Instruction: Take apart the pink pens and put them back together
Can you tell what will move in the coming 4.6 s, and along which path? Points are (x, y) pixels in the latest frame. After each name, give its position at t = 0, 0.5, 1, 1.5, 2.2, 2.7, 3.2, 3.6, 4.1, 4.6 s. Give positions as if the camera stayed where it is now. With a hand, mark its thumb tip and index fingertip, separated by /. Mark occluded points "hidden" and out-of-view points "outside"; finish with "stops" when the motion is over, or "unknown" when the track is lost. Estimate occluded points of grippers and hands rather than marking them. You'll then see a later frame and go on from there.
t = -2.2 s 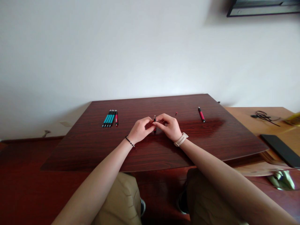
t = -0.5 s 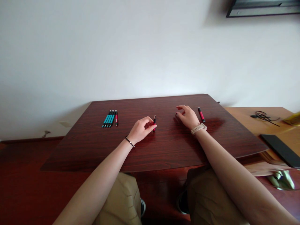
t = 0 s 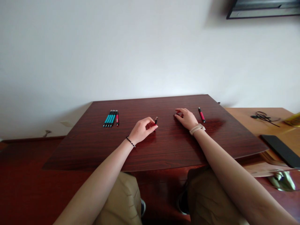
pink pen with black grip: (155, 124) (155, 124) (152, 121) (149, 120) (151, 121) (149, 121) stops
left hand: (158, 126)/(155, 128) (157, 126)/(154, 127) (155, 123)/(152, 124) (153, 122)/(153, 121) (152, 122)/(156, 122) (145, 117)/(151, 122) stops
right hand: (176, 115)/(175, 110) (176, 115)/(175, 112) (178, 115)/(176, 115) (178, 116)/(176, 116) (173, 114)/(174, 114) (166, 117)/(167, 116) (164, 120)/(165, 119) (164, 121)/(164, 119) (164, 121)/(164, 119) (164, 120)/(164, 122)

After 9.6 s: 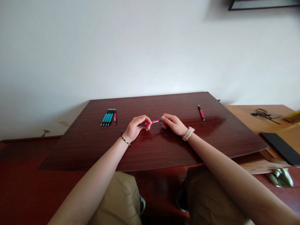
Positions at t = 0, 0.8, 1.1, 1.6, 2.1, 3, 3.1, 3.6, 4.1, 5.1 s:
pink pen with black grip: (150, 123) (150, 123) (150, 123) (150, 123) (149, 123) (147, 116) (146, 118) (146, 118) (147, 118) (148, 121)
small pen end cap: hidden hidden hidden hidden hidden (158, 112) (157, 112) (159, 114) (159, 115) (159, 118)
left hand: (145, 118)/(151, 124) (145, 118)/(151, 124) (145, 118)/(151, 124) (145, 118)/(151, 123) (145, 118)/(151, 124) (148, 119)/(150, 117) (149, 118)/(149, 119) (147, 116)/(149, 120) (148, 116)/(150, 120) (151, 119)/(152, 123)
right hand: (162, 117)/(165, 126) (162, 117)/(164, 126) (162, 117)/(165, 127) (162, 117)/(165, 127) (162, 117)/(165, 126) (161, 120)/(158, 114) (161, 120)/(157, 114) (161, 122)/(155, 117) (161, 121)/(157, 116) (160, 122)/(158, 120)

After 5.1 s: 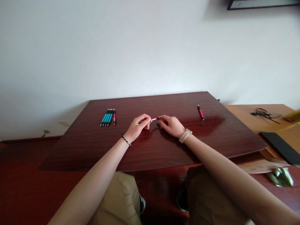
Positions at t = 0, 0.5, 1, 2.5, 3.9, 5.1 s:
pink pen with black grip: (147, 121) (146, 120) (147, 114) (164, 115) (192, 111) (191, 110)
left hand: (150, 119)/(151, 123) (151, 119)/(151, 123) (153, 122)/(155, 121) (165, 129)/(170, 116) (198, 121)/(194, 108) (196, 120)/(193, 109)
right hand: (160, 122)/(157, 120) (156, 127)/(155, 127) (154, 124)/(153, 131) (169, 127)/(166, 126) (201, 118)/(199, 111) (197, 118)/(190, 115)

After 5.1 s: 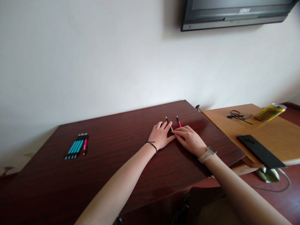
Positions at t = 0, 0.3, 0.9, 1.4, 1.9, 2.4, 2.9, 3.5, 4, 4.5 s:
pink pen with black grip: (180, 124) (180, 124) (180, 126) (178, 125) (176, 124) (176, 124) (175, 125) stops
right hand: (176, 135)/(169, 132) (176, 135)/(169, 133) (182, 130)/(178, 123) (180, 132)/(176, 126) (177, 130)/(175, 128) (177, 130)/(175, 126) (177, 131)/(174, 128) (176, 132)/(172, 128) (177, 130)/(172, 127) (177, 133)/(172, 127)

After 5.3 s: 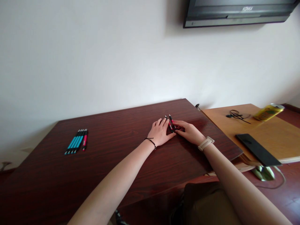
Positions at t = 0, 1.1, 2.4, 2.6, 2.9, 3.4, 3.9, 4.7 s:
pink pen with black grip: (85, 140) (85, 140) (85, 140) (85, 140) (85, 140) (84, 141) (84, 141) (102, 139)
left hand: (176, 133)/(169, 120) (176, 133)/(170, 120) (177, 134)/(169, 120) (177, 135)/(169, 119) (172, 139)/(163, 124) (93, 142)/(91, 139) (88, 147)/(84, 153) (99, 147)/(98, 150)
right hand: (176, 130)/(170, 123) (176, 131)/(170, 124) (178, 126)/(176, 116) (180, 123)/(179, 114) (170, 123)/(167, 116) (145, 142)/(141, 135) (148, 138)/(147, 133) (149, 138)/(146, 136)

